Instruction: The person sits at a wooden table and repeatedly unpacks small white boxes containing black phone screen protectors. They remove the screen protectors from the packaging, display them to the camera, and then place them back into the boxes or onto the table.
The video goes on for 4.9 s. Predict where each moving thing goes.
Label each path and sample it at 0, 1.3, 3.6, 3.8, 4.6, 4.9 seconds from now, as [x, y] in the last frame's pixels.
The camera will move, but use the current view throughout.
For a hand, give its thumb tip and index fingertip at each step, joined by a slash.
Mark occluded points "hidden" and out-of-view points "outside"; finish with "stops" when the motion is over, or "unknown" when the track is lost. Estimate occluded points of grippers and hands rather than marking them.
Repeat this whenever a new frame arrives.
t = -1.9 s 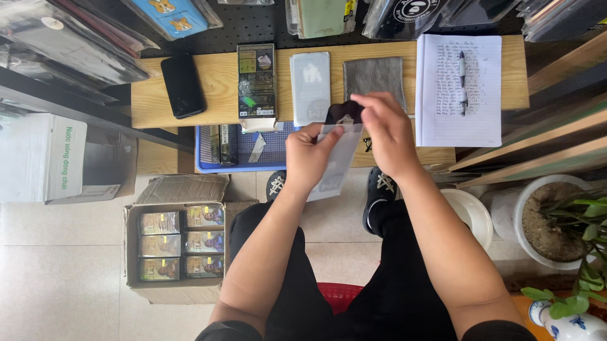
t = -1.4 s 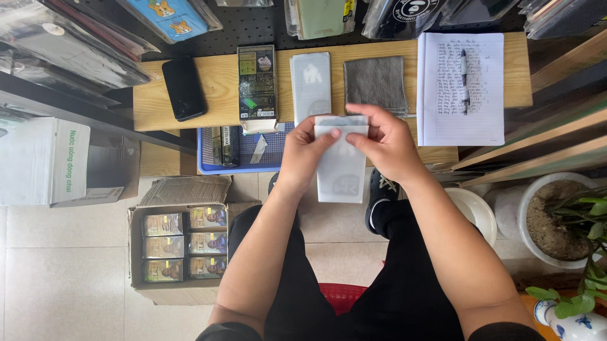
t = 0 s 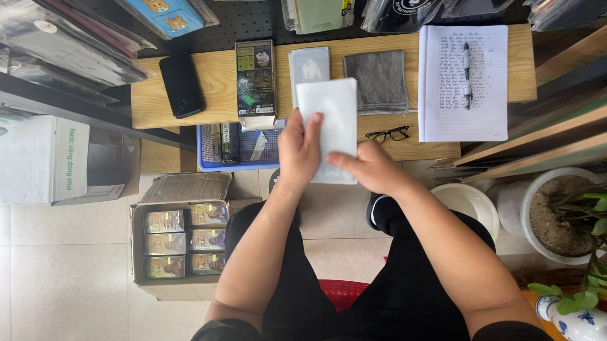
white translucent sleeve: [328, 130] [255, 85] [255, 78] stops
white translucent sleeve: [310, 68] [310, 68] [335, 107] [352, 92] [322, 77] [331, 72]
left hand: [316, 118]/[317, 129] [252, 95]/[229, 78] [329, 148]/[329, 150] [340, 144]/[339, 149] [322, 129]/[322, 135] [333, 130]/[333, 135]

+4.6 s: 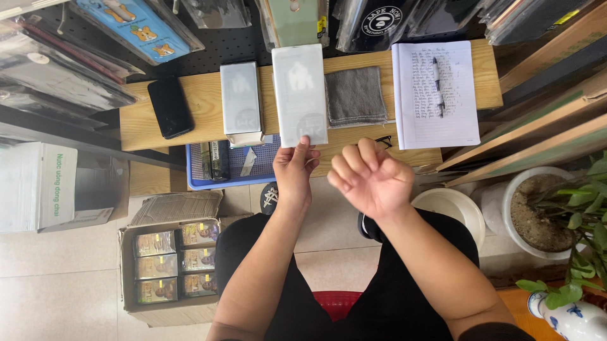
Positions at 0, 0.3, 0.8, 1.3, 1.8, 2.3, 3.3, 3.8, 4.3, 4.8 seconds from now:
white translucent sleeve: [300, 96] [308, 90] [324, 92] [333, 95] [307, 148] [305, 143] [305, 149] [342, 187] [352, 207] [357, 211]
black glass screen protector: hidden hidden hidden hidden hidden [300, 90] [300, 96] [356, 132] [375, 140] [395, 128]
left hand: [307, 143]/[307, 149] [317, 143]/[318, 148] [330, 149]/[329, 148] [341, 153]/[336, 151] [295, 133]/[325, 124] [277, 134]/[335, 133] [270, 140]/[336, 141] [317, 146]/[375, 172] [333, 165]/[397, 187] [345, 177]/[399, 190]
right hand: [378, 180]/[380, 173] [372, 126]/[366, 140] [365, 126]/[366, 121] [357, 127]/[354, 134] [315, 177]/[312, 189] [313, 179]/[312, 183] [314, 179]/[310, 178] [388, 141]/[352, 108] [423, 122]/[370, 99] [455, 93]/[411, 77]

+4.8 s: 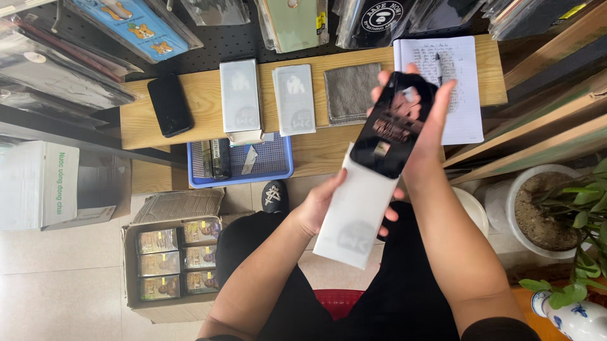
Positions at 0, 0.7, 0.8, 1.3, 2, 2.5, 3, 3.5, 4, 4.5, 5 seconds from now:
white translucent sleeve: [356, 208] [329, 183] [326, 180] [316, 171] [292, 156] [279, 155] [317, 176] [282, 157] [315, 174] [295, 155] [303, 160]
black glass screen protector: [394, 124] [332, 175] [328, 173] [319, 164] [296, 152] [282, 147] [325, 174] [286, 148] [322, 170] [298, 149] [306, 153]
left hand: [343, 174]/[398, 187] [303, 146]/[357, 152] [297, 142]/[354, 149] [293, 139]/[341, 140] [260, 124]/[307, 119] [248, 122]/[301, 118] [305, 147]/[342, 150] [250, 120]/[307, 121] [302, 142]/[340, 150] [268, 126]/[316, 128] [267, 122]/[316, 124]
right hand: [455, 88]/[410, 72] [372, 118]/[345, 110] [371, 112]/[362, 108] [357, 130]/[351, 117] [307, 212]/[283, 174] [300, 235]/[275, 201] [350, 165]/[333, 123] [294, 237]/[270, 210] [336, 180]/[310, 146] [315, 207]/[293, 165] [308, 212]/[282, 181]

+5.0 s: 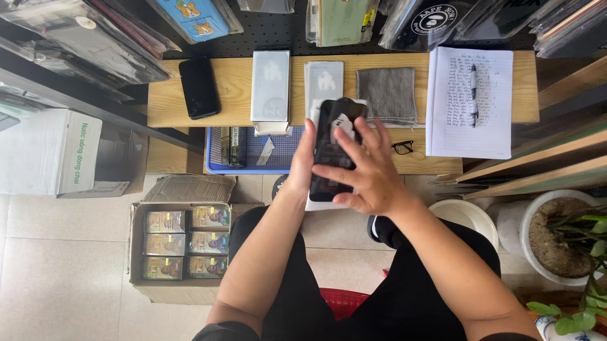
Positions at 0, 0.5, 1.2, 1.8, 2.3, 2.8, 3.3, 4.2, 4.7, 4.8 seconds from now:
white translucent sleeve: [333, 156] [346, 175] [338, 162] [342, 164] [344, 158] [314, 141] [294, 133] [302, 135] stops
black glass screen protector: [337, 150] [353, 175] [341, 157] [348, 159] [345, 151] [317, 133] [289, 121] [301, 124] [299, 126] [296, 126]
left hand: [302, 114]/[350, 122] [349, 145]/[377, 160] [321, 127]/[361, 137] [328, 125]/[364, 129] [320, 119]/[362, 122] [283, 112]/[334, 105] [253, 109]/[289, 91] [257, 105]/[301, 93] [257, 105]/[299, 92] [254, 107]/[290, 90]
right hand: [335, 209]/[312, 175] [372, 177]/[357, 132] [379, 143]/[375, 96] [364, 150]/[360, 110] [367, 146]/[368, 101] [354, 171]/[339, 129] [343, 208]/[320, 165] [337, 207]/[323, 164] [346, 202]/[332, 162] [351, 196]/[339, 155]

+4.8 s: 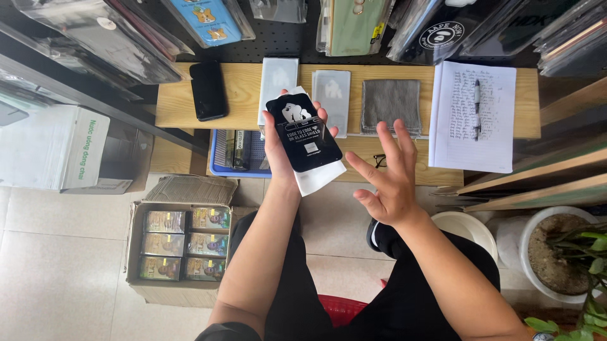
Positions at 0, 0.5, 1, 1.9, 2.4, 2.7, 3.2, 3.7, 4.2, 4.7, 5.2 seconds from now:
white translucent sleeve: [305, 142] [311, 143] [315, 148] [356, 151] [341, 158] [349, 164] [345, 161] [339, 147] [334, 139] stops
black glass screen protector: [303, 132] [316, 137] [331, 149] [367, 167] [407, 168] [402, 168] [396, 167] stops
left hand: [264, 111]/[299, 96] [284, 110]/[313, 98] [325, 128]/[326, 104] [381, 186]/[359, 122] [357, 153]/[336, 112] [365, 159]/[351, 118] [359, 148]/[347, 116] [357, 150]/[332, 113] [363, 145]/[331, 104] stops
right hand: [356, 202]/[345, 162] [343, 230]/[324, 193] [350, 251]/[322, 211] [374, 165]/[383, 117] [452, 138]/[402, 111] [445, 145]/[398, 117] [438, 144]/[396, 114] [432, 156]/[395, 121] [432, 142]/[393, 114] [432, 137]/[392, 111] [429, 142]/[391, 115]

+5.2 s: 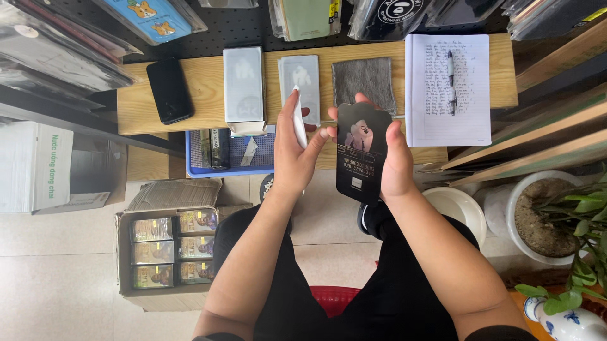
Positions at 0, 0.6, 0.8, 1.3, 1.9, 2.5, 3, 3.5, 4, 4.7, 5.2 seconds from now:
white translucent sleeve: [300, 129] [298, 131] [297, 137] [320, 159] [323, 171] [326, 144] [326, 151] [332, 149] [325, 161] [296, 141] [317, 123]
black glass screen protector: [362, 152] [361, 149] [361, 152] [376, 145] [367, 147] [390, 109] [383, 115] [349, 116] hidden hidden hidden
left hand: [330, 130]/[293, 91] [324, 125]/[289, 93] [314, 128]/[292, 97] [328, 141]/[338, 134] [332, 144]/[333, 142] [331, 142]/[328, 145] [336, 147]/[338, 143] [335, 143]/[333, 142] [328, 137]/[325, 134] [278, 109]/[284, 117] [321, 127]/[306, 125]
right hand: [396, 123]/[357, 98] [396, 115]/[356, 93] [393, 120]/[355, 97] [406, 121]/[392, 77] [395, 109]/[382, 80] [453, 84]/[434, 73] [438, 85]/[436, 75] [363, 112]/[374, 79] [337, 143]/[334, 118] [296, 186]/[301, 195] [320, 141]/[320, 166]

